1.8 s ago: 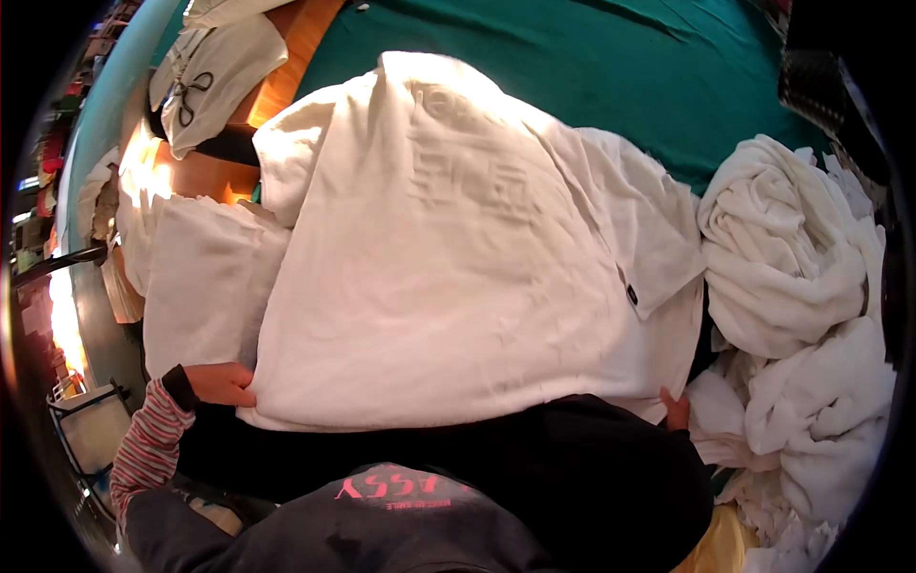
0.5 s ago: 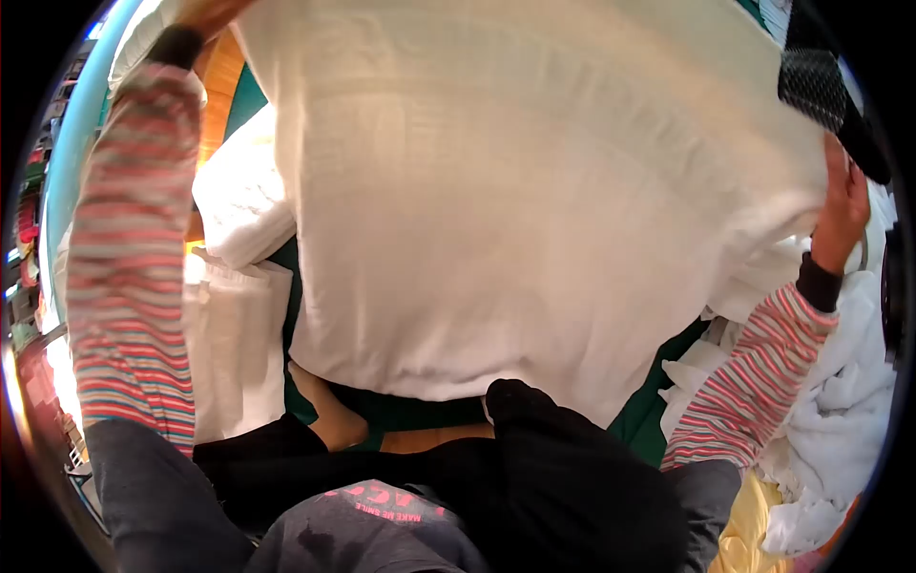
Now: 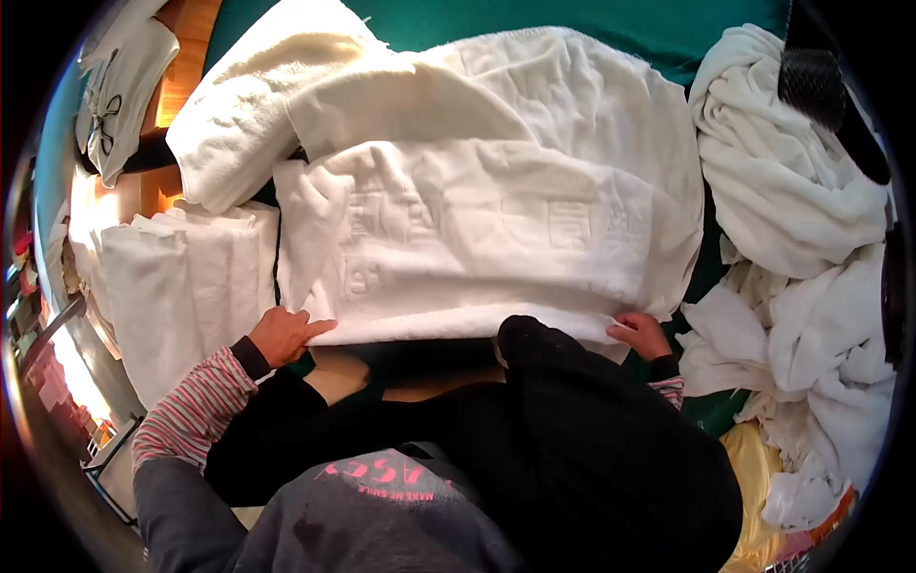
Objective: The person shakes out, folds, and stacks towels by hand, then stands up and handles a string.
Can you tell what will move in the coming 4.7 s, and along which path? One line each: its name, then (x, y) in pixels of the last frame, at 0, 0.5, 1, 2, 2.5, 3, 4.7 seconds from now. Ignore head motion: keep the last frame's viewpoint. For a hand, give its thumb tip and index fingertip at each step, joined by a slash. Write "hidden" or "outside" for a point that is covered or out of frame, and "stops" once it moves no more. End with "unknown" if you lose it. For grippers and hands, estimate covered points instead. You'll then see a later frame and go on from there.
white embossed towel: (487, 215) (476, 213) (455, 225) (458, 71) (437, 79) (468, 159) (272, 190)
left hand: (305, 342)/(334, 323) (307, 349)/(326, 338) (309, 312)/(308, 308) unknown
right hand: (616, 329)/(621, 325) (614, 339)/(619, 335) (639, 276)/(641, 261) unknown

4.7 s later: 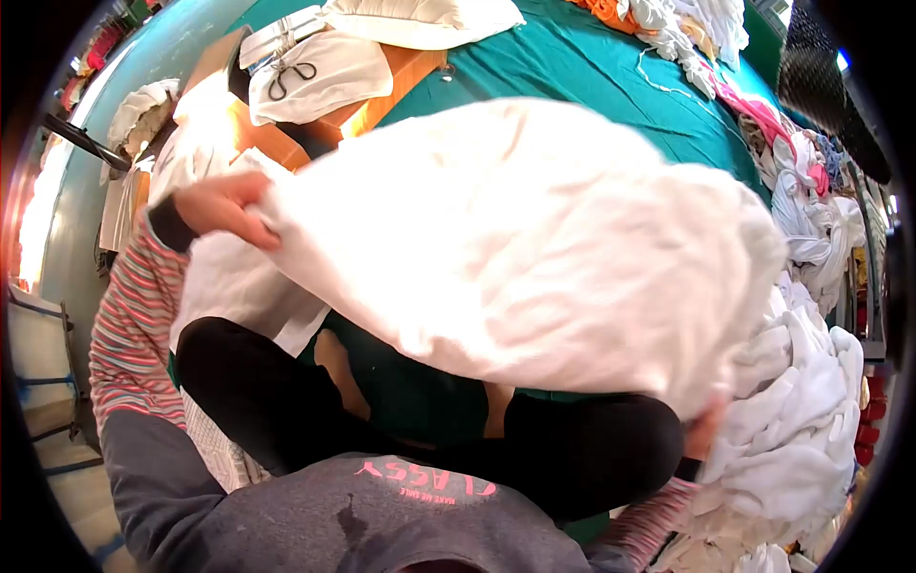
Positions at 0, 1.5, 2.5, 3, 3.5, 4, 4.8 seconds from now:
white embossed towel: (522, 244) (498, 268) (477, 273) (496, 270) (504, 272) (520, 281) (517, 294)
left hand: (274, 232)/(295, 213) (411, 227)/(411, 228) (392, 271)/(362, 258) (424, 282)/(411, 282) (336, 152)/(328, 155) (478, 259)/(470, 251) (375, 142)/(370, 134)
right hand: (728, 402)/(723, 388) (572, 204)/(564, 203) (583, 308)/(584, 298) (646, 342)/(634, 333) (658, 330)/(647, 319) (571, 328)/(570, 318) (622, 344)/(615, 337)

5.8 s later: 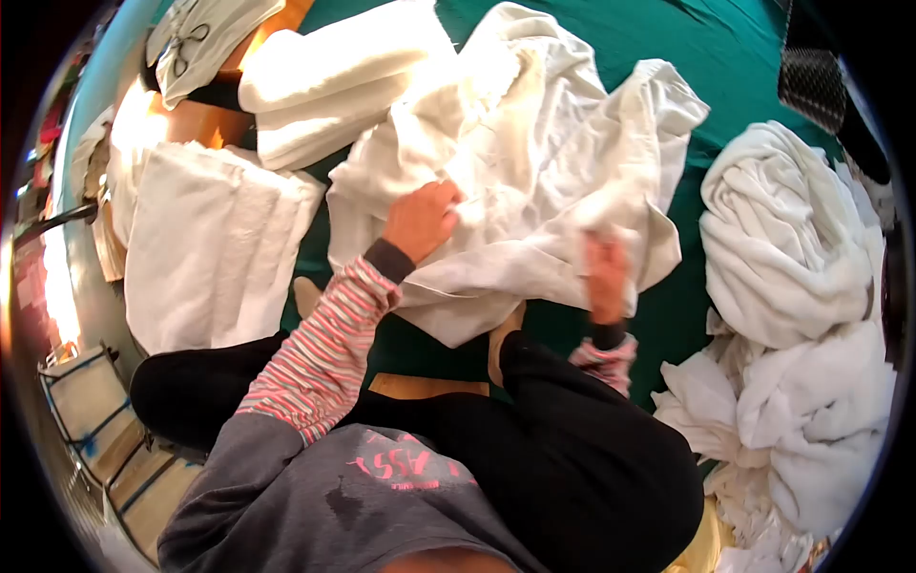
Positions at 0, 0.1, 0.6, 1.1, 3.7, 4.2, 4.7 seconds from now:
white embossed towel: (515, 179) (519, 183) (514, 168) (513, 156) outside (876, 297) (812, 59)
left hand: (454, 214)/(455, 202) (465, 231)/(465, 218) (469, 167)/(464, 153) (498, 204)/(500, 180) (229, 169)/(252, 133) unknown
right hand: (590, 245)/(595, 236) (544, 247)/(543, 233) (507, 222)/(520, 195) (524, 203)/(515, 166) unknown

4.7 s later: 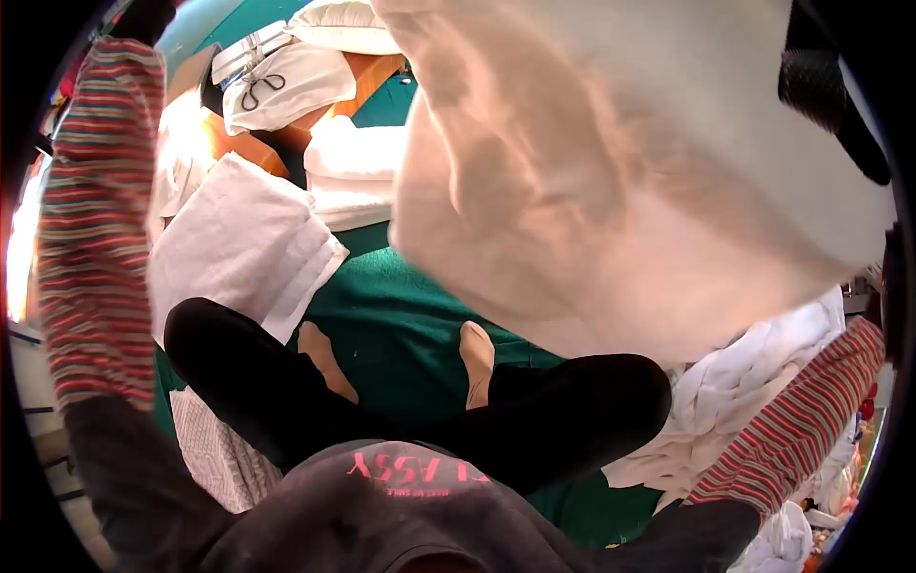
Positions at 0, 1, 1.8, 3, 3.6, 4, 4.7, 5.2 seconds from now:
white embossed towel: (630, 172) (515, 161) (485, 271) hidden (586, 136) (708, 104) (535, 231) (536, 226)
left hand: outside outside (509, 196)/(530, 202) unknown

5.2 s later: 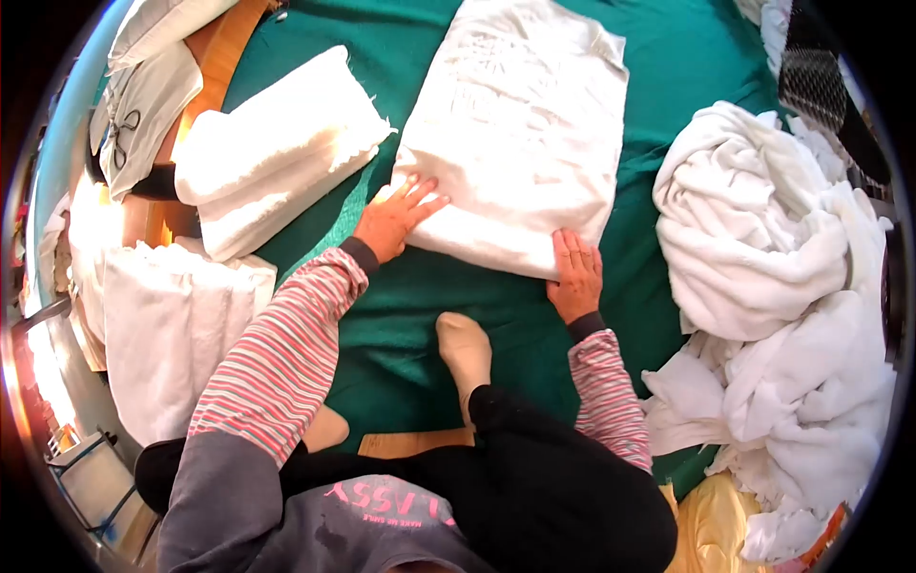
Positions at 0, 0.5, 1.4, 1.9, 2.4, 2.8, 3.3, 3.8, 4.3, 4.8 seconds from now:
white embossed towel: (512, 143) (488, 257) (522, 197) (316, 87) (156, 348) (167, 347) (167, 350) (167, 350) (167, 350) (195, 336)
left hand: (403, 234)/(446, 199) (366, 370)/(389, 344) (431, 173)/(441, 181) unknown
right hand: (560, 271)/(560, 238) (560, 399)/(558, 379) (618, 258)/(611, 237) (544, 41)/outside (120, 275)/(120, 262) (169, 250)/(172, 226) (224, 163)/(211, 145) (248, 215)/(213, 199) (316, 169)/(282, 148) (276, 197)/(251, 179)

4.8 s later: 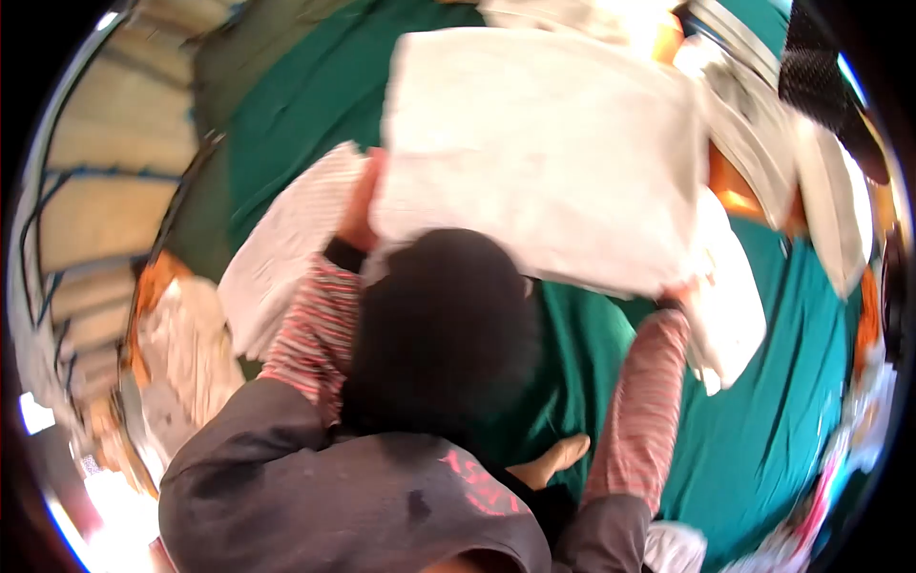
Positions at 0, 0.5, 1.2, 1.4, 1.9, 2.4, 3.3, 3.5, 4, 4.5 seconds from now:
white embossed towel: (537, 158) (564, 149) (536, 159) (529, 151) (532, 147) (560, 149) (565, 158) stops
left hand: (393, 174)/(402, 161) (386, 320)/(390, 323) (412, 236)/(425, 237) (393, 226)/(403, 223) (347, 181)/(346, 155) (441, 210)/(470, 158) (518, 340)/(562, 286) (579, 371)/(596, 332) (644, 332)/(633, 324) (494, 536)/(524, 522)
right hand: (668, 267)/(686, 243) (694, 298)/(682, 292) (648, 306)/(638, 299) (652, 296)/(636, 285) (646, 303)/(638, 299) (686, 263)/(699, 273) (775, 394)/(788, 380) (625, 475)/(657, 468) (582, 475)/(624, 470) (627, 434)/(638, 424)

